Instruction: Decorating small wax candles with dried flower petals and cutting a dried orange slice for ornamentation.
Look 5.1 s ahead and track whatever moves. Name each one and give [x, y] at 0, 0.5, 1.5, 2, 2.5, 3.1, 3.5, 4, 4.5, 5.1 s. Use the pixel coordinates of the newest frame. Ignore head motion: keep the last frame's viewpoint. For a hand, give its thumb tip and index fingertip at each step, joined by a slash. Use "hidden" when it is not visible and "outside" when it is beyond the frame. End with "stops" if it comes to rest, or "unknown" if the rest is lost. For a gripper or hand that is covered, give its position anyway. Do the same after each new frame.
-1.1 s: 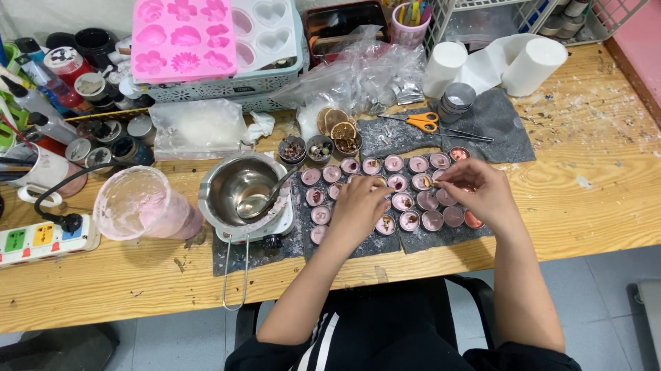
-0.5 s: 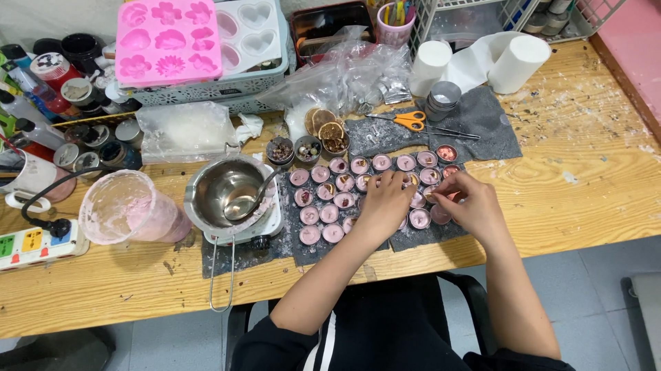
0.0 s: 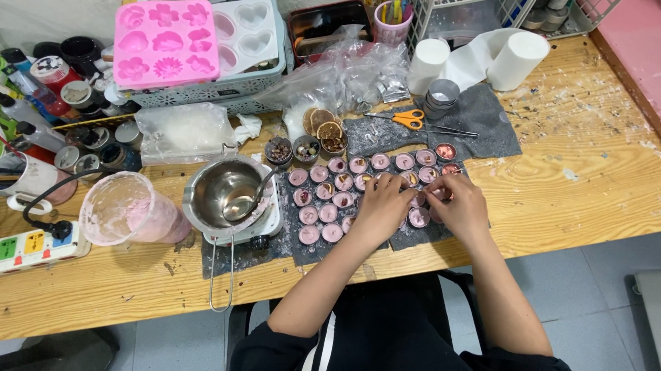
left hand: [405, 206]/[411, 194] [403, 208]/[408, 193] [406, 208]/[409, 197] [406, 208]/[410, 195] [405, 209]/[409, 195] [399, 206]/[402, 190] [361, 177]/[351, 154] [352, 173]/[341, 149] [346, 159]/[319, 136] [332, 147]/[334, 144]
right hand: [425, 195]/[431, 189] [423, 197]/[430, 193] [425, 206]/[432, 198] [424, 207]/[432, 199] [420, 200]/[434, 194] [413, 199]/[428, 194] [402, 176]/[412, 170] [339, 126]/[337, 107] [345, 125]/[344, 119] [422, 112]/[421, 110]

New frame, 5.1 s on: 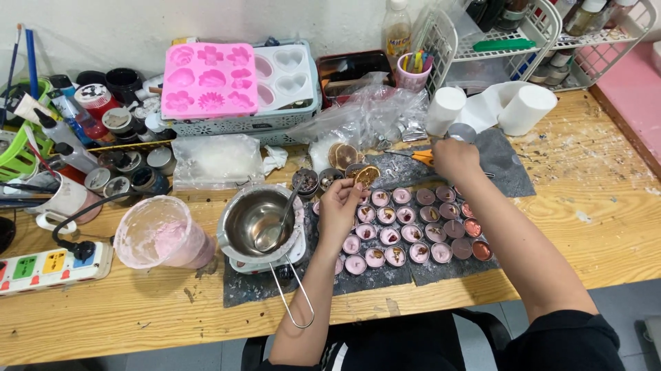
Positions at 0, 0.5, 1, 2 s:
orange-handled scissors: [418, 157] [415, 153] [406, 155] [406, 164]
right hand: [440, 157]/[438, 154] [431, 160]/[439, 151] [397, 177]/[395, 177] [392, 187]/[389, 188]

